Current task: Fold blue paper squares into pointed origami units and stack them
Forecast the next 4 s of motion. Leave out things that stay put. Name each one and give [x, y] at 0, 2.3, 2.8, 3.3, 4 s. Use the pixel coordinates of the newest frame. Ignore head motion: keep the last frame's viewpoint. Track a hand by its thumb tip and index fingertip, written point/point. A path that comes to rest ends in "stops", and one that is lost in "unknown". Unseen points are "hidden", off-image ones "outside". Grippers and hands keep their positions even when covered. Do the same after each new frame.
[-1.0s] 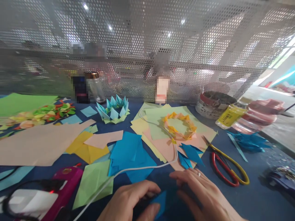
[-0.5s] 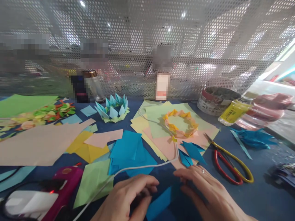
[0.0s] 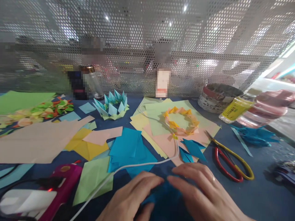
blue origami paper square: [162, 198] [162, 189] [162, 189] [164, 190] [162, 198]
right hand: [183, 195]/[166, 182] [172, 200]/[177, 209] [172, 202]/[177, 209] [175, 206]/[175, 205] [173, 207]/outside

